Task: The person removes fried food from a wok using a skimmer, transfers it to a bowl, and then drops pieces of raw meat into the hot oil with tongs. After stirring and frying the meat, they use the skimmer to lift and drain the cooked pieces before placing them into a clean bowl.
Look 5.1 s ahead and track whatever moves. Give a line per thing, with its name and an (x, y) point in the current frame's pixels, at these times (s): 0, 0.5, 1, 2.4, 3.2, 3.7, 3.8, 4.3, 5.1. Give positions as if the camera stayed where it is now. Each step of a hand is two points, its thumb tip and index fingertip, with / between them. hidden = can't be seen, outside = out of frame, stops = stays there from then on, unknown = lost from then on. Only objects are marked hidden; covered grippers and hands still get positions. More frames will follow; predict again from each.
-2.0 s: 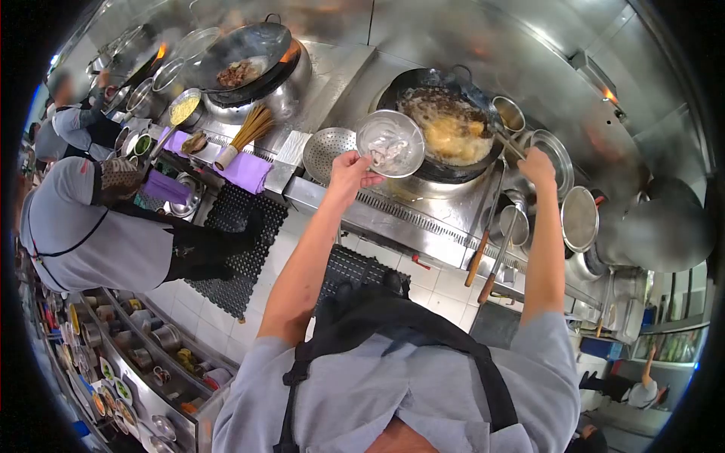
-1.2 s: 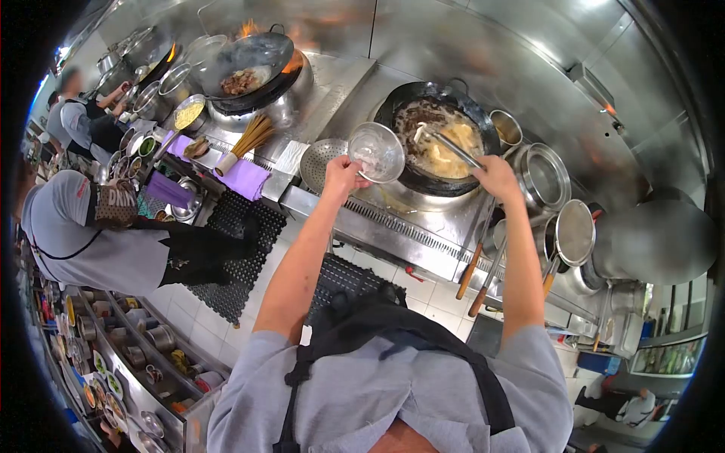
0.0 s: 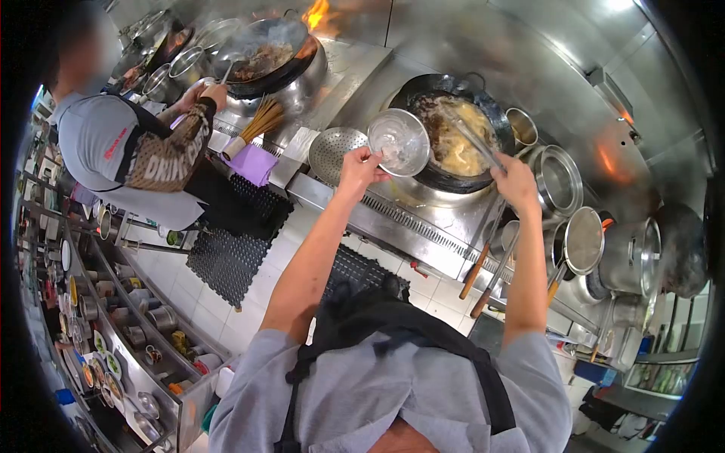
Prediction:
steel bowl with white batter residue: (399, 143) (409, 142) (394, 141) (383, 138) (374, 169) (360, 181) (356, 185) (365, 199) (441, 232)
metal tongs: (476, 142) (449, 184) (469, 172) (459, 144) (496, 146) (511, 166) (509, 173) hidden hidden
left hand: (381, 153)/(381, 161) (390, 154)/(385, 161) (379, 152)/(378, 159) (365, 155)/(360, 165) (354, 186)/(353, 195) (336, 196)/(336, 203) (332, 200)/(331, 208) (341, 216)/(338, 224) (414, 250)/(413, 257)
right hand: (491, 171)/(493, 158) (478, 207)/(476, 188) (491, 199)/(492, 185) (476, 165)/(477, 161) (510, 158)/(509, 153) (521, 188)/(526, 180) (522, 195)/(527, 186) (558, 263)/(559, 257) (548, 281)/(550, 275)

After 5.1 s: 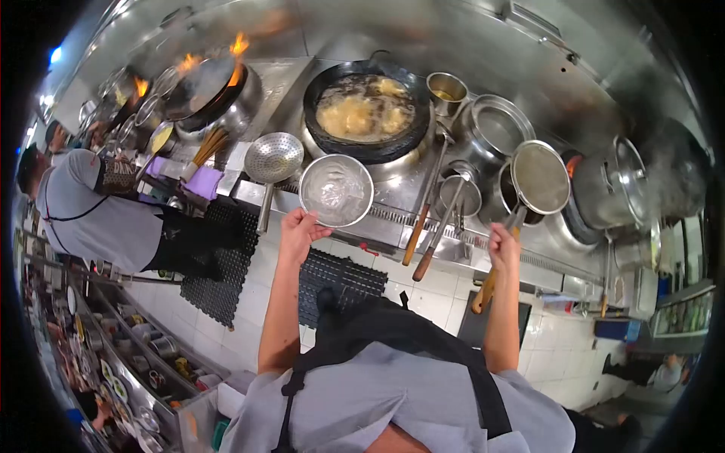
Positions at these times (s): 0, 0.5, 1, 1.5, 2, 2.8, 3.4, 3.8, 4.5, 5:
steel bowl with white batter residue: (336, 190) (267, 221) (194, 225) (174, 246) (156, 312) (115, 425) hidden hidden (124, 425) (124, 425)
small shiny steel bowl: hidden hidden hidden hidden hidden (152, 419) (150, 415) (153, 397) (250, 310) (254, 287)
fine mesh skimmer with wire handle: (540, 177) (407, 63) (379, 92) (367, 92) (342, 104) (350, 113) (355, 119) stops
pink raw meat pieces: hidden hidden hidden hidden hidden (155, 418) (156, 407) (157, 398) (257, 313) (260, 293)
left hand: (313, 212)/(314, 219) (280, 238)/(284, 244) (235, 249)/(236, 254) (220, 273)/(222, 279) (203, 324)/(208, 324) (131, 400)/(132, 400) (161, 407)/(162, 401) (169, 388)/(169, 385) (261, 304)/(263, 301) (265, 283)/(265, 283)
right hand: (497, 224)/(501, 219) (438, 119)/(436, 116) (408, 158)/(405, 151) (392, 142)/(393, 128) (384, 173)/(391, 160) (266, 310)/(270, 308) (304, 363)/(310, 359) (356, 368)/(360, 365) (407, 196)/(410, 185) (326, 225)/(326, 215)

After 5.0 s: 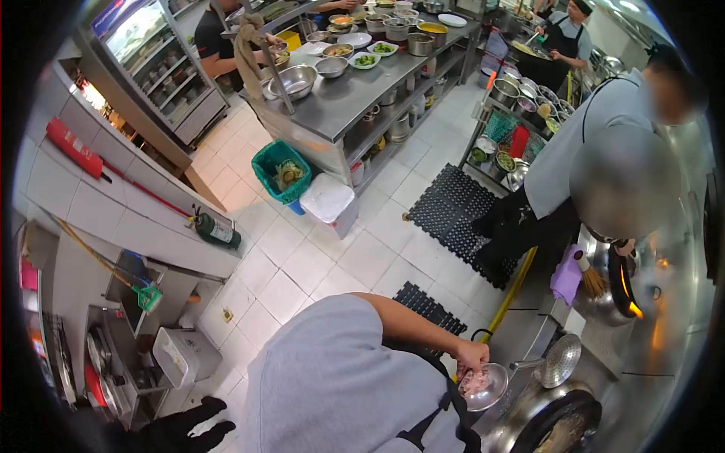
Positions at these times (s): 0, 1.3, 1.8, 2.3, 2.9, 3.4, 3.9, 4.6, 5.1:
small shiny steel bowl: (484, 386) (534, 431) (551, 426) (566, 426) (575, 426) (578, 421) (579, 425) (577, 420) (579, 417)
pink raw meat pieces: (475, 383) (529, 427) (548, 420) (562, 424) (569, 424) (573, 418) (573, 424) (569, 419) (574, 412)
left hand: (476, 373)/(475, 372) (520, 408)/(517, 408) (536, 409)/(533, 405) (554, 411)/(551, 410) (565, 411)/(562, 411) (567, 408)/(562, 407) (568, 413)/(565, 413) (566, 407)/(562, 407) (568, 405)/(562, 404)
right hand: (494, 420)/(501, 417) outside outside outside outside outside outside outside outside

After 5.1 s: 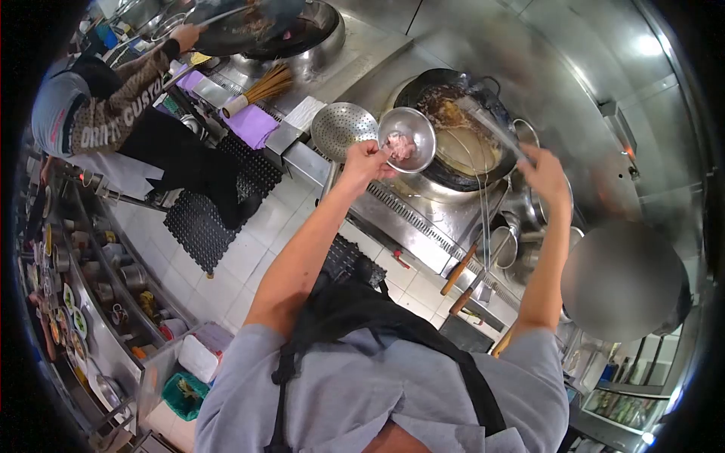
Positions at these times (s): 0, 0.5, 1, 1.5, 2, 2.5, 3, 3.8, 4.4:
small shiny steel bowl: (407, 140) (426, 133) (426, 135) (422, 130) (421, 130) (415, 133) (424, 126) (426, 131) (417, 130)
metal tongs: (500, 134) (487, 150) (485, 120) (471, 160) (496, 128) (492, 125) (475, 154) (486, 138) (493, 131)
pink raw meat pieces: (399, 147) (427, 137) (425, 143) (418, 134) (413, 136) (407, 140) (417, 127) (418, 135) (409, 133)
left hand: (390, 149)/(388, 156) (409, 142)/(407, 148) (410, 142)/(410, 146) (405, 139)/(401, 147) (406, 137)/(407, 142) (397, 140)/(398, 145) (406, 137)/(405, 144) (409, 139)/(410, 143) (400, 139)/(401, 144)
right hand: (517, 162)/(520, 149) (514, 182)/(513, 165) (500, 140)/(503, 132) (496, 184)/(493, 169) (517, 161)/(516, 147) (501, 146)/(508, 137) (493, 187)/(493, 169) (505, 167)/(505, 154) (506, 163)/(510, 149)

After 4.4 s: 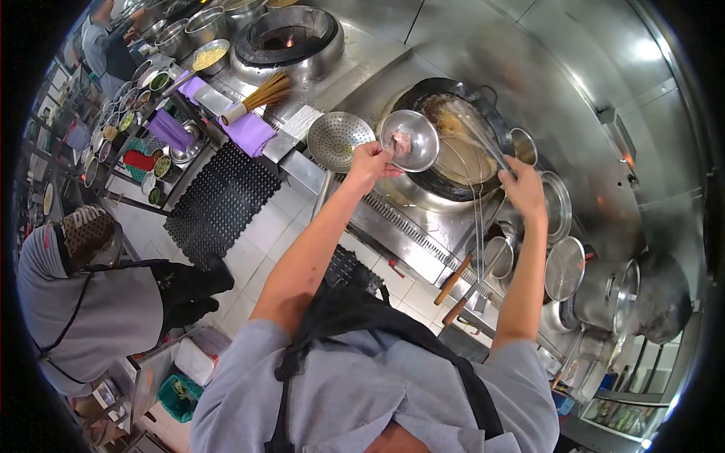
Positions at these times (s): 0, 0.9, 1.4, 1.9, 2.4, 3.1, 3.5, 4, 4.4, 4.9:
small shiny steel bowl: (409, 140) (408, 144) (408, 139) (415, 140) (419, 140) (412, 138) (430, 138) (414, 138) (419, 131) (432, 129)
metal tongs: (486, 140) (466, 145) (443, 166) (461, 169) (486, 144) (457, 166) (453, 164) (478, 137) (487, 138) (465, 159)
pink raw meat pieces: (401, 143) (402, 147) (401, 138) (420, 128) (445, 106) hidden hidden hidden hidden hidden
left hand: (392, 150)/(394, 154) (391, 151)/(392, 157) (393, 149)/(394, 155) (398, 149)/(399, 154) (402, 149)/(403, 152) (393, 149)/(392, 156) (412, 149)/(409, 157) (398, 147)/(398, 150) (404, 139)/(401, 146) (416, 137)/(412, 144)
right hand: (498, 172)/(503, 159) (476, 163)/(481, 155) (473, 198)/(473, 181) (486, 193)/(486, 178) (504, 179)/(506, 164) (482, 190)/(484, 176) (477, 195)/(478, 179) (492, 158)/(495, 151) (501, 158)/(504, 149) (482, 185)/(482, 169)

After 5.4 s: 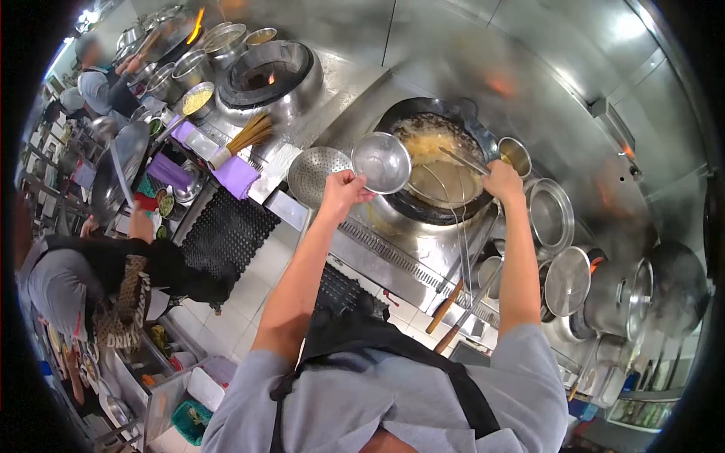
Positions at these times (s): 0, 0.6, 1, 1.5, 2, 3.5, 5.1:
small shiny steel bowl: (381, 163) (350, 214) (337, 233) (326, 228) (329, 228) (291, 277) hidden
metal tongs: (467, 162) (476, 135) (454, 147) (486, 142) (461, 135) hidden hidden
left hand: (364, 176)/(362, 184) (330, 227)/(329, 234) (318, 245)/(316, 252) (307, 243)/(310, 247) (310, 243)/(314, 246) (269, 288)/(267, 294) (223, 385)/(223, 384)
right hand: (485, 176)/(488, 168) (489, 152)/(495, 147) (464, 155)/(468, 147) (502, 155)/(504, 149) (478, 146)/(482, 140) (540, 292)/(545, 287) (298, 388)/(302, 388)

